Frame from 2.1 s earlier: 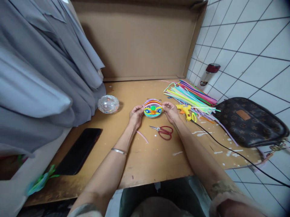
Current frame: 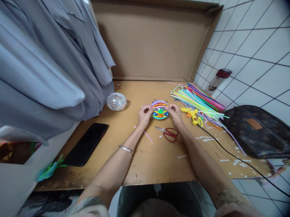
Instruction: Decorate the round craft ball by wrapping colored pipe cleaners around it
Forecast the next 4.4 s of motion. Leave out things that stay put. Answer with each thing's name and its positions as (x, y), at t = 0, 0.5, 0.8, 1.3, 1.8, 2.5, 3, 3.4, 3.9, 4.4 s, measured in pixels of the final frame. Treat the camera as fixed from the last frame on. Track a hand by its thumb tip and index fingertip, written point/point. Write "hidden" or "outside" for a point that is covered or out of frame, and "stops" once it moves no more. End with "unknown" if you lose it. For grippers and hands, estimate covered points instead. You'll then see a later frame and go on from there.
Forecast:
short pink pipe cleaner: (160, 104) (160, 105) (160, 105) (160, 104) (160, 104) (160, 104) (161, 101) (161, 100) (161, 100) (164, 96)
left hand: (154, 108)/(152, 112) (154, 108)/(151, 112) (154, 108)/(151, 111) (153, 108)/(151, 108) (153, 108)/(151, 107) (153, 107)/(151, 107) (147, 103)/(150, 107) (149, 104)/(150, 107) (152, 107)/(151, 107) (154, 108)/(151, 107)
right hand: (165, 107)/(169, 110) (166, 107)/(170, 110) (167, 107)/(170, 110) (167, 107)/(171, 110) (167, 107)/(171, 110) (167, 107)/(171, 110) (167, 107)/(171, 109) (168, 106)/(170, 107) (168, 106)/(169, 108) (171, 105)/(171, 108)

